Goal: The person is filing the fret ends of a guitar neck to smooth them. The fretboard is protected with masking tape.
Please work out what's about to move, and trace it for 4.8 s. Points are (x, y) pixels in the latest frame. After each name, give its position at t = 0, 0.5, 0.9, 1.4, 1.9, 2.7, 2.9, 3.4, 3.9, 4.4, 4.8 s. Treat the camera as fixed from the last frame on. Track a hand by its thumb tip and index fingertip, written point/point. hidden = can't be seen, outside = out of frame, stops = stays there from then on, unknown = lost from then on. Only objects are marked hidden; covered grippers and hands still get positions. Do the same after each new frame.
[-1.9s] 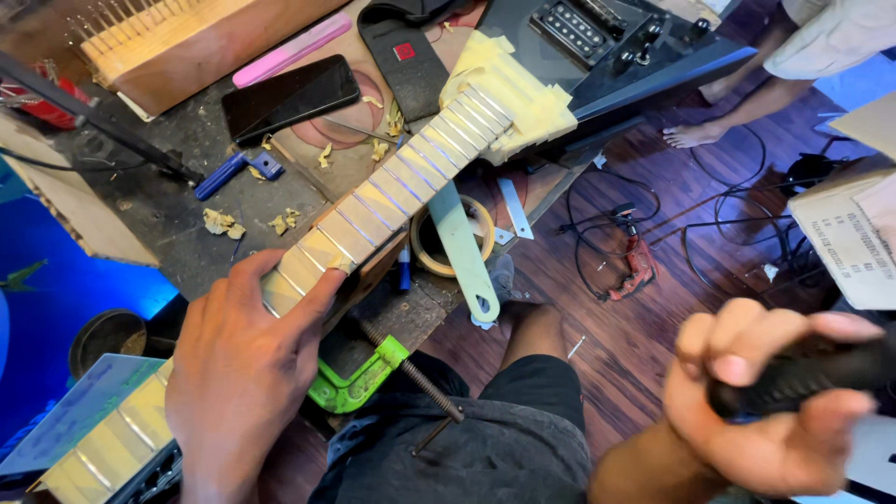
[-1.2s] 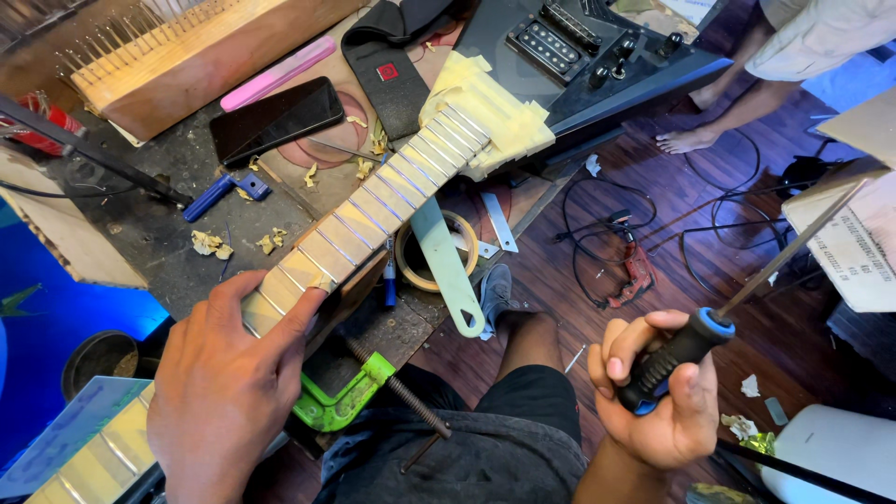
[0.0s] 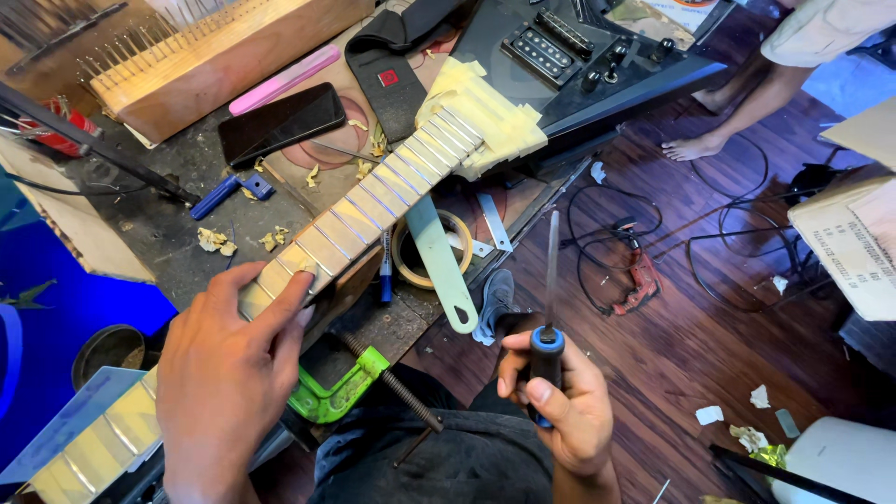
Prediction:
metal file with black and blue handle: (547, 340) (520, 333) (492, 321) (476, 306) (468, 308) (427, 329) (421, 324) (370, 273) (381, 284) (424, 318) (411, 313)
left hand: (306, 316)/(308, 275) (316, 274)/(293, 247) (316, 289)/(316, 261) (334, 285)/(327, 263) (220, 259)/(231, 240) (335, 299)/(347, 266) (318, 299)/(347, 259) (320, 298)/(337, 252) (319, 310)/(338, 255) (310, 312)/(330, 254) (312, 311)/(330, 255)
right hand: (535, 383)/(510, 341) (504, 375)/(520, 310) (482, 372)/(515, 294) (487, 353)/(495, 291) (481, 351)/(484, 293) (451, 365)/(429, 320) (440, 355)/(417, 307) (401, 313)/(382, 259) (406, 317)/(387, 262) (449, 355)/(418, 306) (426, 342)/(411, 291)

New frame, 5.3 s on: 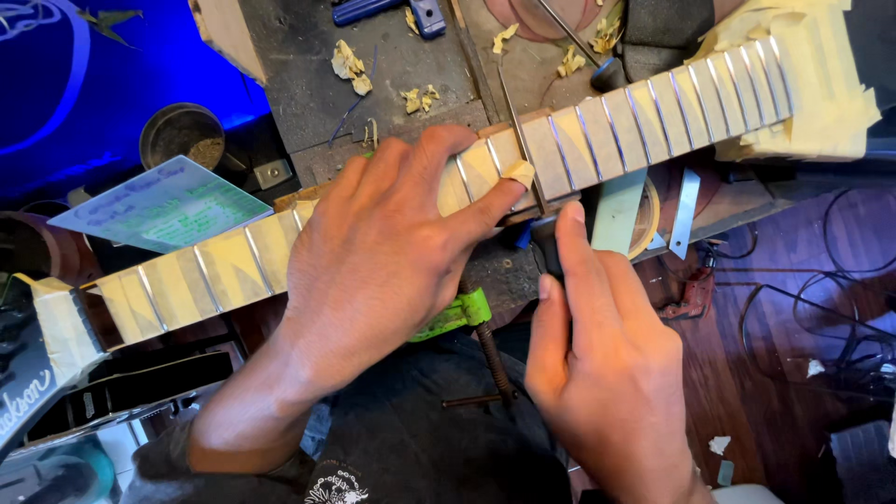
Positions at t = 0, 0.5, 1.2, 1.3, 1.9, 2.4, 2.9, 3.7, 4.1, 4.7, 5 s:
metal file with black and blue handle: (546, 228) (571, 305) (566, 289) (576, 310) (584, 298) (583, 294) (572, 266) (577, 277) (583, 295) (561, 247) (564, 261)
left hand: (462, 230)/(510, 182) (452, 239)/(511, 184) (458, 234)/(512, 182) (454, 234)/(512, 185) (483, 225)/(520, 172) (474, 225)/(515, 175) (477, 224)/(517, 176) (470, 234)/(523, 189) (475, 233)/(518, 192) (472, 231)/(527, 195) (475, 232)/(526, 199)
right hand: (555, 291)/(575, 218) (574, 349)/(592, 282) (576, 335)/(590, 261) (591, 366)/(604, 297) (609, 341)/(605, 274) (596, 325)/(592, 268) (593, 306)/(588, 250) (603, 328)/(595, 261) (607, 340)/(598, 278) (588, 308)/(584, 241) (585, 304)/(582, 243)

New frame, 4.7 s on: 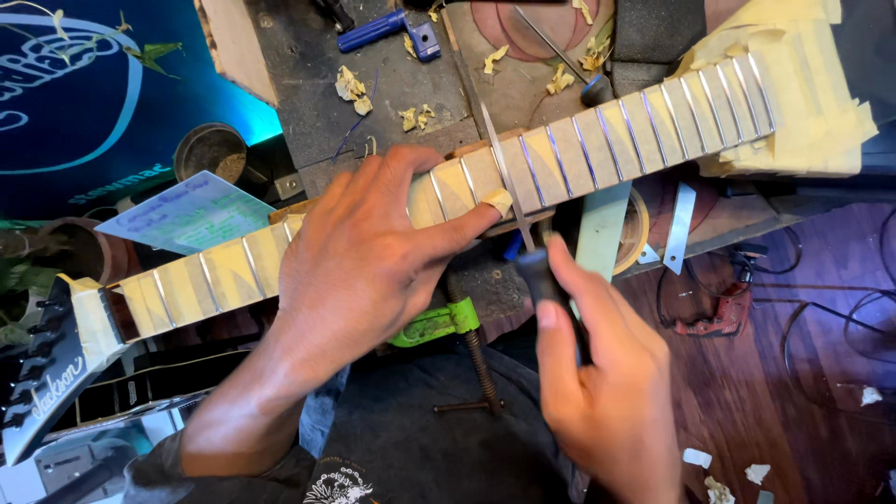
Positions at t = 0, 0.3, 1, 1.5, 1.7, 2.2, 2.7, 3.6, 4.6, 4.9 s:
metal file with black and blue handle: (532, 259) (535, 272) (558, 322) (545, 295) (553, 348) (535, 290) (520, 231) (541, 304) (546, 307) (523, 225)
left hand: (450, 241)/(499, 208) (452, 243)/(498, 212) (427, 240)/(499, 219) (447, 240)/(494, 223) (430, 245)/(496, 220) (434, 248)/(499, 217) (434, 245)/(494, 212) (432, 242)/(495, 215) (442, 243)/(492, 211) (456, 238)/(491, 214)
right hand: (556, 319)/(555, 253) (554, 314)/(554, 255) (571, 366)/(571, 307) (567, 355)/(580, 285) (558, 387)/(566, 330) (549, 344)/(556, 285) (539, 297)/(542, 228) (555, 354)/(555, 289) (566, 354)/(566, 286) (544, 293)/(544, 226)

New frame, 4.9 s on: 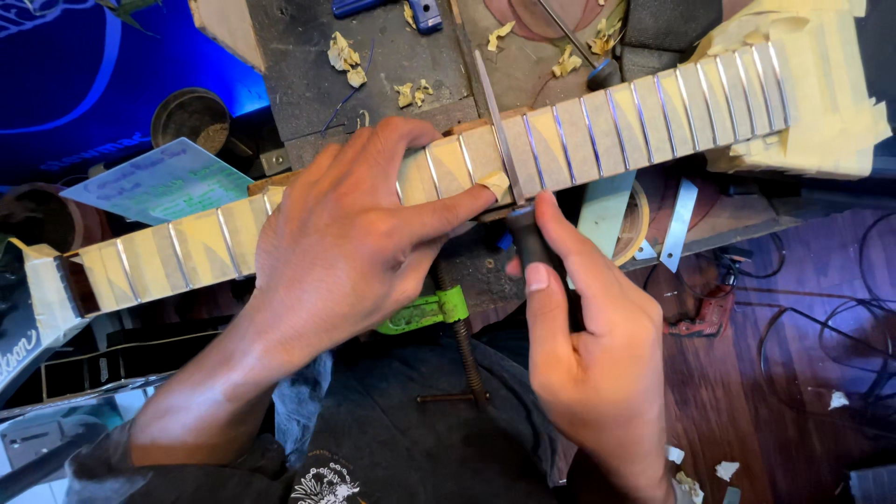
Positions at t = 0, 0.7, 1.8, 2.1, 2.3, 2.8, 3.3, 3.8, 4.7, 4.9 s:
metal file with black and blue handle: (522, 214) (540, 307) (530, 319) (539, 333) (547, 328) (528, 285) (511, 215) (520, 256) (540, 333) (521, 237)
left hand: (451, 224)/(489, 200) (432, 225)/(494, 218) (449, 227)/(478, 217) (431, 231)/(492, 207) (431, 232)/(494, 209) (423, 226)/(487, 198) (436, 230)/(490, 190) (430, 231)/(489, 191) (423, 238)/(486, 186) (425, 231)/(485, 184)
right hand: (540, 286)/(544, 216) (559, 364)/(567, 296) (540, 376)/(557, 316) (542, 380)/(553, 335) (551, 375)/(563, 338) (526, 340)/(540, 287) (518, 291)/(536, 219) (523, 321)/(538, 255) (549, 381)/(542, 321) (527, 329)/(532, 247)

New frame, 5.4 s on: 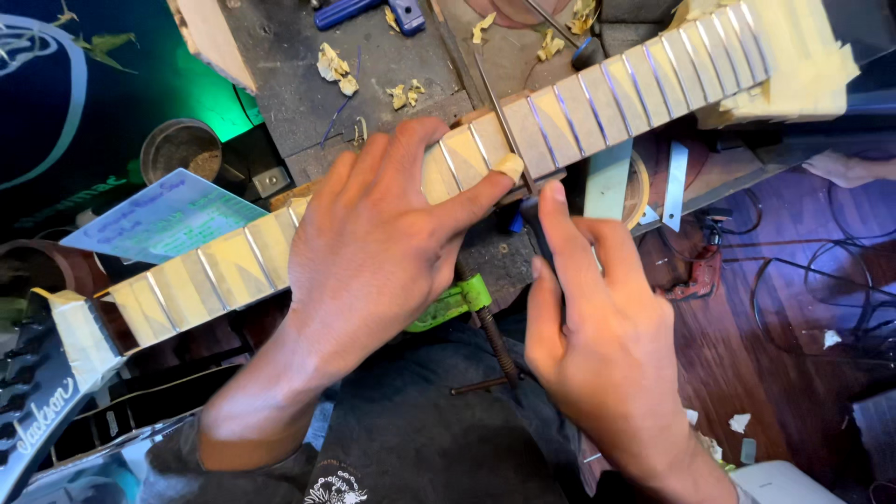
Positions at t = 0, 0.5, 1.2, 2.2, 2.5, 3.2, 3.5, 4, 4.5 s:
metal file with black and blue handle: (533, 206) (545, 245) (602, 262) (581, 313) (566, 307) (550, 252) (578, 318) (563, 269) (536, 207)
left hand: (450, 220)/(502, 177) (461, 222)/(505, 186) (496, 223)/(502, 186) (502, 242)/(451, 222) (490, 240)/(493, 198) (430, 214)/(507, 179) (448, 205)/(514, 175) (446, 210)/(509, 173) (444, 213)/(505, 177)
right hand: (545, 278)/(553, 202) (550, 299)/(559, 230) (600, 312)/(628, 256) (585, 362)/(604, 308) (573, 357)/(586, 305) (565, 306)/(573, 247) (587, 349)/(594, 298) (574, 315)/(581, 256) (552, 269)/(561, 200)

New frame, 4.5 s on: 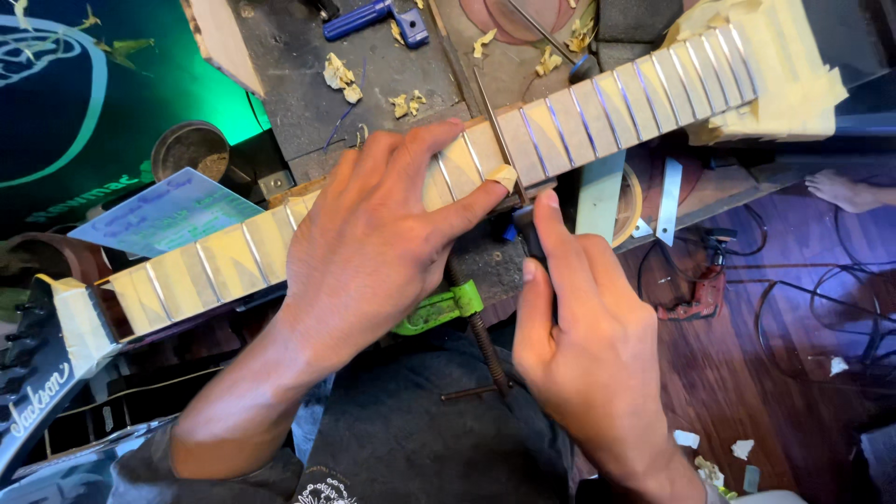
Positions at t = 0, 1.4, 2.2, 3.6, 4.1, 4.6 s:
metal file with black and blue handle: (526, 214) (537, 281) (551, 292) (583, 273) (549, 306) (544, 277)
left hand: (437, 218)/(497, 184) (464, 216)/(492, 186) (448, 220)/(493, 181) (466, 226)/(482, 179) (447, 215)/(492, 193) (444, 213)/(498, 188)
right hand: (542, 276)/(551, 208) (547, 329)/(556, 264) (549, 334)/(561, 270) (589, 327)/(610, 263) (557, 364)/(556, 311) (556, 339)/(552, 270)

